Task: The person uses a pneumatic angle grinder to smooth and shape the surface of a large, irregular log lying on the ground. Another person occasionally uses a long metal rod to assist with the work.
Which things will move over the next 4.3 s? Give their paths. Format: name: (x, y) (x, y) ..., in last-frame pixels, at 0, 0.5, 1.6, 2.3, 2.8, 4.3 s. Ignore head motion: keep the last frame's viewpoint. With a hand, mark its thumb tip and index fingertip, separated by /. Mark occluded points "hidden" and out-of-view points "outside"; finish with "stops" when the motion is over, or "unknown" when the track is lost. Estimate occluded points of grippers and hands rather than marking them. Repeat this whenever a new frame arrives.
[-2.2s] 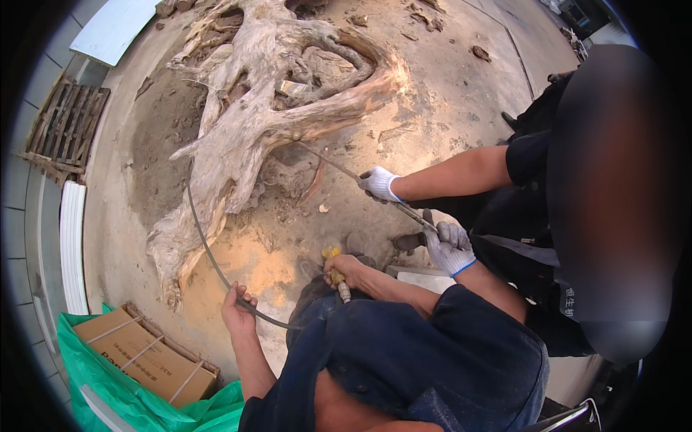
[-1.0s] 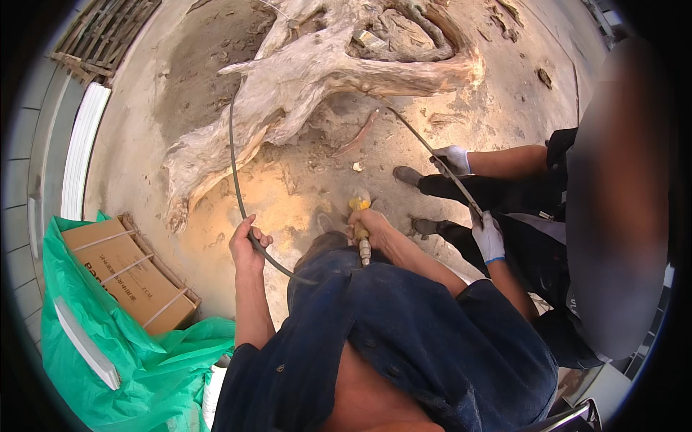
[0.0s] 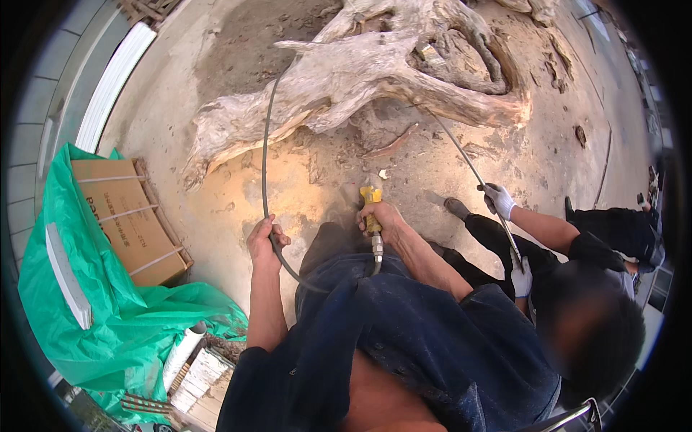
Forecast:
yellow pneumatic angle grinder: (371, 204) (353, 190) (378, 212) (379, 209) (381, 206) (318, 197)
gray-green air hose: (265, 200) (235, 159) (253, 156) (261, 167) (257, 170) (245, 192)
left hand: (266, 222)/(272, 218) (233, 194)/(237, 191) (254, 194)/(255, 196) (258, 216)/(260, 214) (251, 196)/(263, 199) (289, 218)/(305, 218)
right hand: (360, 214)/(360, 213) (337, 197)/(339, 196) (369, 206)/(372, 205) (369, 206)/(370, 205) (367, 206)/(368, 207) (310, 212)/(315, 204)

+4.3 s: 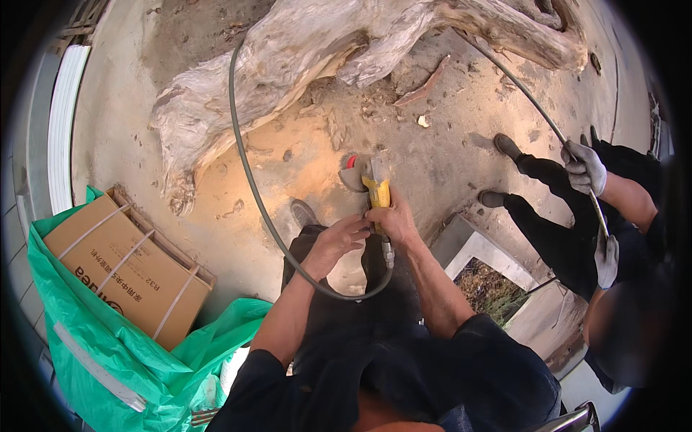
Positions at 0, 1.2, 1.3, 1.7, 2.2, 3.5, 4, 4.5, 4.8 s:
yellow pneumatic angle grinder: (376, 186) (342, 106) (342, 105) (346, 91) (339, 90) (308, 117) (337, 96) (304, 116) (333, 96)
gray-green air hose: (259, 205) (284, 170) (284, 168) (284, 166) (284, 166) (297, 171) (303, 159) (291, 164) (295, 156)
left hand: (347, 235)/(358, 217) (347, 128)/(352, 110) (347, 126)/(352, 109) (348, 111)/(353, 93) (341, 109)/(347, 92) (310, 134)/(319, 117) (333, 114)/(346, 102) (309, 132)/(317, 116) (332, 114)/(342, 99)
right hand: (370, 212)/(372, 196) (347, 121)/(349, 108) (347, 120)/(349, 108) (348, 108)/(351, 95) (343, 108)/(344, 95) (317, 131)/(321, 120) (340, 112)/(347, 102) (315, 131)/(321, 119) (336, 114)/(343, 103)

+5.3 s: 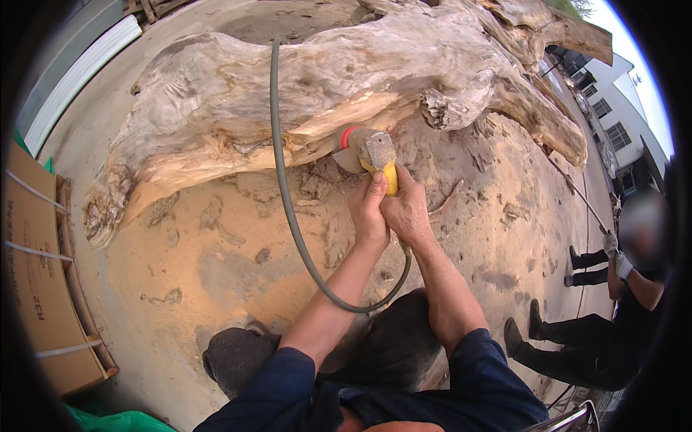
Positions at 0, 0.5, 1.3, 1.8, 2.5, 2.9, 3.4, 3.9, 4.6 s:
yellow pneumatic angle grinder: (375, 156) (354, 164) (353, 159) (395, 139) (351, 155) (347, 162) (330, 192) (282, 181) (271, 182)
gray-green air hose: (295, 231) (294, 232) (282, 230) (280, 231) (283, 233) (291, 246) (296, 249) (269, 252) (266, 251)
left hand: (374, 175)/(384, 166) (357, 182)/(375, 169) (351, 181)/(367, 170) (389, 155)/(398, 149) (354, 175)/(367, 165) (349, 185)/(361, 175) (332, 210)/(345, 202) (277, 200)/(296, 192) (268, 199)/(289, 191)
right hand: (375, 182)/(385, 176) (362, 190)/(376, 178) (359, 188)/(370, 177) (388, 165)/(399, 162) (359, 185)/(368, 168) (350, 191)/(364, 181) (335, 216)/(343, 206) (288, 207)/(301, 200) (284, 210)/(292, 196)

